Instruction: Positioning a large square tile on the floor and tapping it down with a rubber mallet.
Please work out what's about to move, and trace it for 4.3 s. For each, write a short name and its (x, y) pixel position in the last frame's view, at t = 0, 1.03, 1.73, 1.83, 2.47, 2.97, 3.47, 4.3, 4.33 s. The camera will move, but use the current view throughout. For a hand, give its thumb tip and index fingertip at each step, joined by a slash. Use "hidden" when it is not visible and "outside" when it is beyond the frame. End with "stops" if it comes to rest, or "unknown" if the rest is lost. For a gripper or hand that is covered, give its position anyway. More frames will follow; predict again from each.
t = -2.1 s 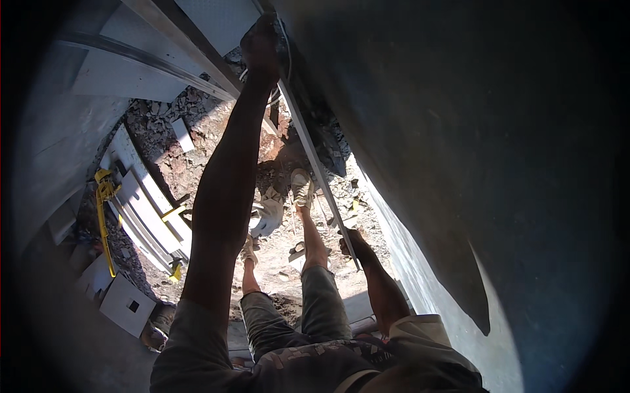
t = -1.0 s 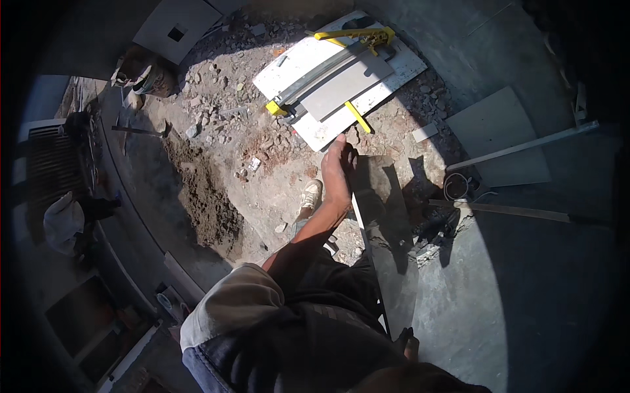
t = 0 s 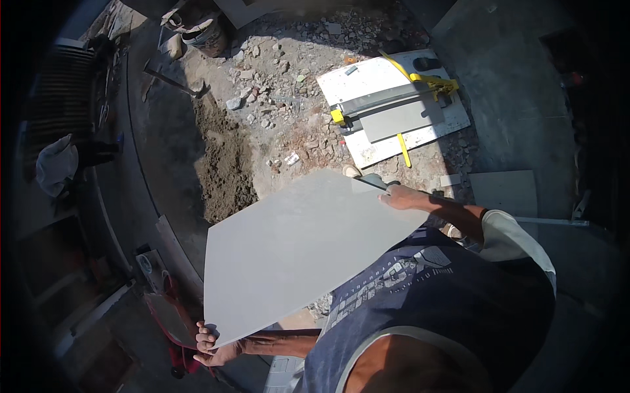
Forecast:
large square glossy tile: (300, 246) (207, 159) outside outside outside outside outside outside outside
left hand: (188, 338)/(206, 332) (128, 271)/(138, 257) (138, 2)/(147, 2) outside outside unknown
right hand: (380, 199)/(391, 197) (284, 100)/(297, 100) (304, 43)/(317, 47) (298, 32)/(310, 38) outside/(308, 12) outside outside (490, 6)/(489, 9) (498, 10)/(497, 12)

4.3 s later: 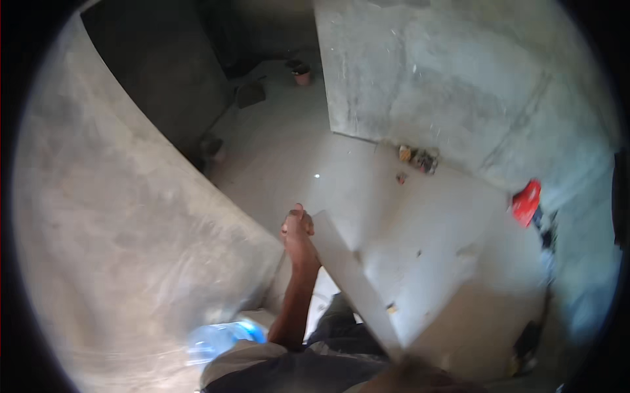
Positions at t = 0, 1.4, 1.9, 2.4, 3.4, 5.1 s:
large square glossy tile: (356, 282) (273, 84) (262, 59) (260, 44) (256, 29) (239, 43)
left hand: (298, 208)/(300, 225) (233, 55)/(237, 57) (229, 41)/(232, 41) (234, 32)/(236, 32) (234, 21)/(236, 21) (223, 46)/(225, 46)
right hand: (422, 349)/(422, 352) (344, 114)/(347, 116) (313, 76)/(319, 82) (299, 55)/(303, 61) (289, 35)/(293, 38) (256, 38)/(258, 39)

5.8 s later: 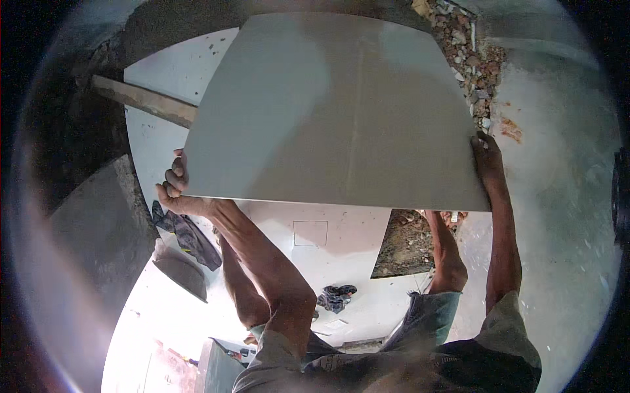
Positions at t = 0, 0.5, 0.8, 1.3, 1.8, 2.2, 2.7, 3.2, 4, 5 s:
large square glossy tile: (335, 110) (332, 112) (335, 114) (346, 114) (332, 118) (331, 119) (330, 122) (327, 125) (352, 139) (349, 129)
left hand: (159, 182)/(179, 194) (214, 189)/(222, 179) (237, 145)/(240, 143) (245, 134)/(249, 149) (247, 134)/(252, 150) (247, 133)/(252, 144) (252, 162)/(245, 155) (291, 182)/(265, 173) (297, 175)/(264, 167) (278, 176)/(254, 161)
right hand: (475, 138)/(477, 134) (443, 161)/(443, 160) (438, 159)/(434, 161) (445, 170)/(446, 170) (434, 164)/(436, 164) (428, 156)/(430, 160) (424, 153)/(421, 158) (422, 149)/(428, 152) (419, 168)/(423, 157) (395, 171)/(401, 164)

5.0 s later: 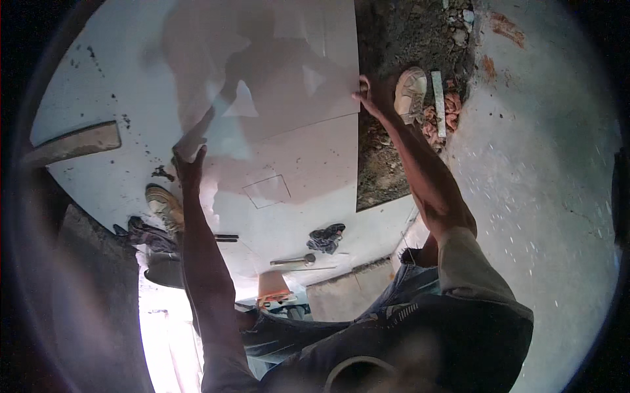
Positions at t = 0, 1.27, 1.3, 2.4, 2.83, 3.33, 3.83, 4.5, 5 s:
large square glossy tile: (261, 59) (206, 55) stops
rubber mallet with wooden handle: (297, 260) (297, 260) (297, 260) (297, 260) (297, 260) (297, 260) (297, 260) (297, 260) (291, 286)
left hand: (202, 149)/(171, 143) (175, 244)/(161, 236) (172, 266)/(157, 260) outside (205, 367)/(214, 346) (135, 344)/(139, 322) (148, 326)/(142, 302) (94, 144)/(102, 116) unknown
right hand: (346, 90)/(352, 78) (334, 171)/(334, 160) (337, 166)/(337, 156) (63, 340)/(55, 319) (115, 348)/(119, 336) (146, 357)/(146, 344) (177, 299)/(187, 293) (269, 238)/(277, 243) (277, 236)/(285, 242)

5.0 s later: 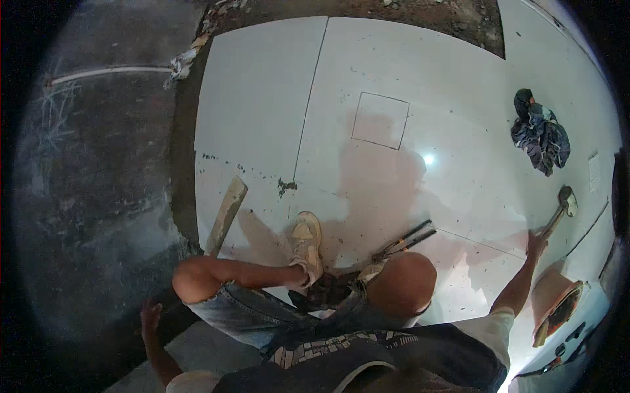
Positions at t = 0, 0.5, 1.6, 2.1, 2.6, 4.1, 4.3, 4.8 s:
rubber mallet with wooden handle: (559, 213) (537, 231) hidden hidden (270, 13) (241, 75) (274, 71) (263, 59)
wooden plank: (223, 221) (223, 221) (204, 260) (208, 245) (213, 228) stops
left hand: (163, 304)/(151, 289) (182, 253)/(175, 241) (224, 242)/(217, 228) (230, 147)/(220, 132) (232, 149)/(222, 136) (272, 153)/(267, 125) stops
right hand: (534, 231)/(547, 230) (506, 243)/(505, 247) unknown

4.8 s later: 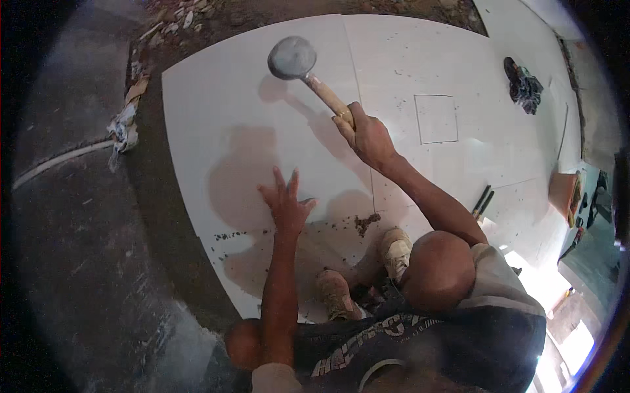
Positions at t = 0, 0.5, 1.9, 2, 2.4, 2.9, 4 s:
rubber mallet with wooden handle: (313, 82) (331, 105) (286, 124) (300, 117) (312, 136) (299, 104) (279, 102)
left hand: (318, 202)/(296, 169) (288, 199)/(253, 186) (299, 217)/(260, 215) (301, 215)/(260, 213) (298, 220)/(258, 214) (298, 224)/(255, 218) (305, 215)/(263, 210)
right hand: (343, 124)/(356, 120) (353, 126)/(367, 125) (313, 152)/(326, 143) (321, 143)/(334, 135) (332, 159)/(344, 153) (322, 131)/(334, 124) (314, 118)/(316, 106)

